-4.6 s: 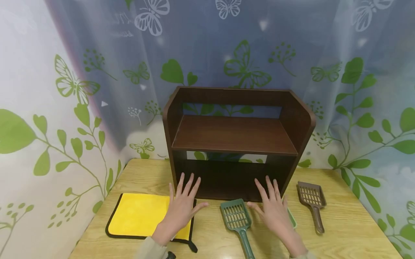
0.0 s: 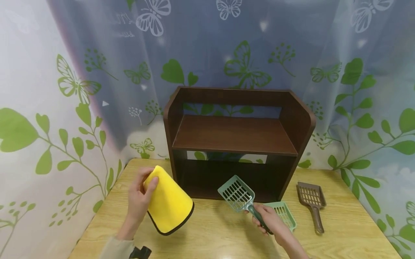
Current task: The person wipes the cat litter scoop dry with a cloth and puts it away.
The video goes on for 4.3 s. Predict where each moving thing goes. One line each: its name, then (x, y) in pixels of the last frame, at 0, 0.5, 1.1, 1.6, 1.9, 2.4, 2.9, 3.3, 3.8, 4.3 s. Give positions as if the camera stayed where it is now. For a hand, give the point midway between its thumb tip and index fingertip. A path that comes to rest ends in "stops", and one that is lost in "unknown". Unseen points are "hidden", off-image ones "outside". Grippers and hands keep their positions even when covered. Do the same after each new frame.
yellow cloth with black trim: (168, 201) (190, 196) (191, 186) (198, 188) (199, 188) (198, 191) (195, 197) (193, 199) (192, 196) (201, 196)
dark green litter scoop: (243, 200) (240, 195) (230, 196) (232, 199) (232, 199) (230, 201) (227, 200) (230, 197) stops
left hand: (160, 172) (186, 173) (202, 165) (229, 183) (231, 188) (228, 186) (217, 176) (215, 181) (212, 173) (223, 179)
right hand: (247, 202) (246, 199) (236, 201) (233, 199) (235, 199) (231, 201) (231, 203) (234, 200) stops

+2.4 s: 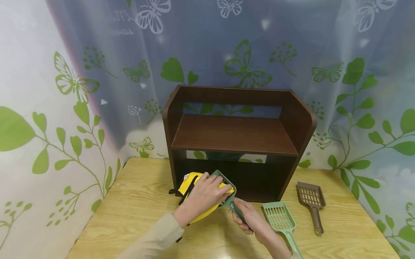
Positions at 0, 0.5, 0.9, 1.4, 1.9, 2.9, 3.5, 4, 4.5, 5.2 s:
yellow cloth with black trim: (197, 191) (194, 197) (192, 199) (192, 196) (200, 196) (205, 199) (198, 200) (185, 205) (194, 206) (201, 200)
dark green litter scoop: (230, 201) (227, 200) (230, 197) (233, 195) (231, 198) (237, 194) (233, 196) (238, 195) (240, 189) (231, 195)
left hand: (227, 186) (216, 175) (215, 181) (212, 172) (223, 179) (233, 191) (222, 199) (209, 187) (207, 176) (216, 168)
right hand: (230, 201) (230, 203) (234, 200) (236, 199) (232, 199) (237, 196) (237, 198) (243, 196) (244, 193) (236, 200)

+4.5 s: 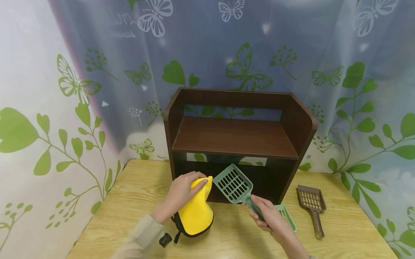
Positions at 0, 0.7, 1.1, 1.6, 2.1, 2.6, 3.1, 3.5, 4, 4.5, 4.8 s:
yellow cloth with black trim: (195, 209) (201, 203) (203, 202) (199, 207) (193, 213) (199, 205) (197, 197) (198, 197) (202, 194) (200, 195) (195, 197)
dark green litter scoop: (241, 191) (231, 198) (231, 200) (232, 198) (237, 193) (233, 197) (234, 202) (232, 205) stops
left hand: (208, 178) (216, 170) (218, 170) (212, 175) (206, 180) (212, 173) (217, 171) (224, 181) (233, 185) (230, 187) (223, 181)
right hand: (244, 196) (236, 203) (237, 204) (241, 201) (243, 195) (240, 199) (241, 203) (240, 205) (237, 204) (234, 206) (238, 204)

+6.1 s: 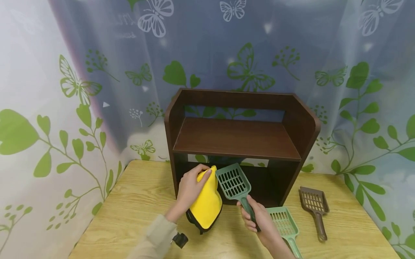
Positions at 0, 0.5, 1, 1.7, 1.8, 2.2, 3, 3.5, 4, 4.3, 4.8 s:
yellow cloth with black trim: (206, 201) (213, 200) (218, 211) (218, 213) (217, 211) (212, 205) (199, 205) (199, 204) (194, 209) (191, 211) (187, 212)
dark green litter scoop: (239, 191) (233, 191) (238, 186) (238, 185) (238, 186) (235, 190) (230, 202) (229, 203) (237, 199) (240, 197) (239, 179)
left hand: (211, 168) (214, 167) (221, 178) (220, 179) (219, 177) (214, 172) (215, 172) (216, 172) (212, 179) (208, 182) (204, 185)
right hand: (241, 196) (233, 197) (237, 192) (237, 190) (237, 191) (235, 197) (237, 211) (238, 210) (245, 206) (247, 204) (247, 186)

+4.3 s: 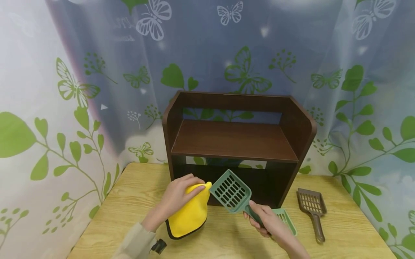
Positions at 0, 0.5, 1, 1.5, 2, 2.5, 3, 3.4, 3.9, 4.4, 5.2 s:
yellow cloth with black trim: (189, 213) (185, 214) (183, 214) (182, 215) (181, 216) (182, 216) (184, 214) (190, 214) (193, 215) stops
dark green litter scoop: (238, 199) (237, 181) (225, 147) (212, 128) (202, 129) (199, 130) stops
left hand: (206, 184) (202, 187) (199, 187) (198, 189) (198, 189) (198, 189) (200, 188) (204, 188) (207, 189) stops
right hand: (245, 205) (245, 188) (232, 158) (213, 136) (201, 133) (200, 136) (212, 133) (236, 134) (258, 158) (274, 185) (293, 221)

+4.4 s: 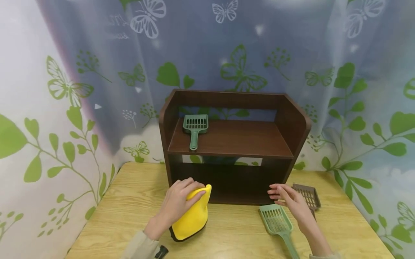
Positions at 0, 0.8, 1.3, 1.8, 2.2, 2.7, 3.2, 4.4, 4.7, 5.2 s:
yellow cloth with black trim: (191, 214) (191, 216) (192, 216) (191, 217) (191, 217) (190, 216) (187, 210) (198, 187) (196, 187) (194, 192)
light green litter scoop: (279, 227) (279, 227) (279, 227) (281, 226) (278, 222) (264, 211) (243, 204) (228, 201) stops
left hand: (205, 188) (206, 189) (207, 190) (206, 191) (206, 190) (205, 190) (204, 186) (227, 189) (222, 183) (216, 177)
right hand: (271, 182) (289, 217) (288, 227) (283, 230) (278, 226) (265, 213) (249, 206) (227, 198) stops

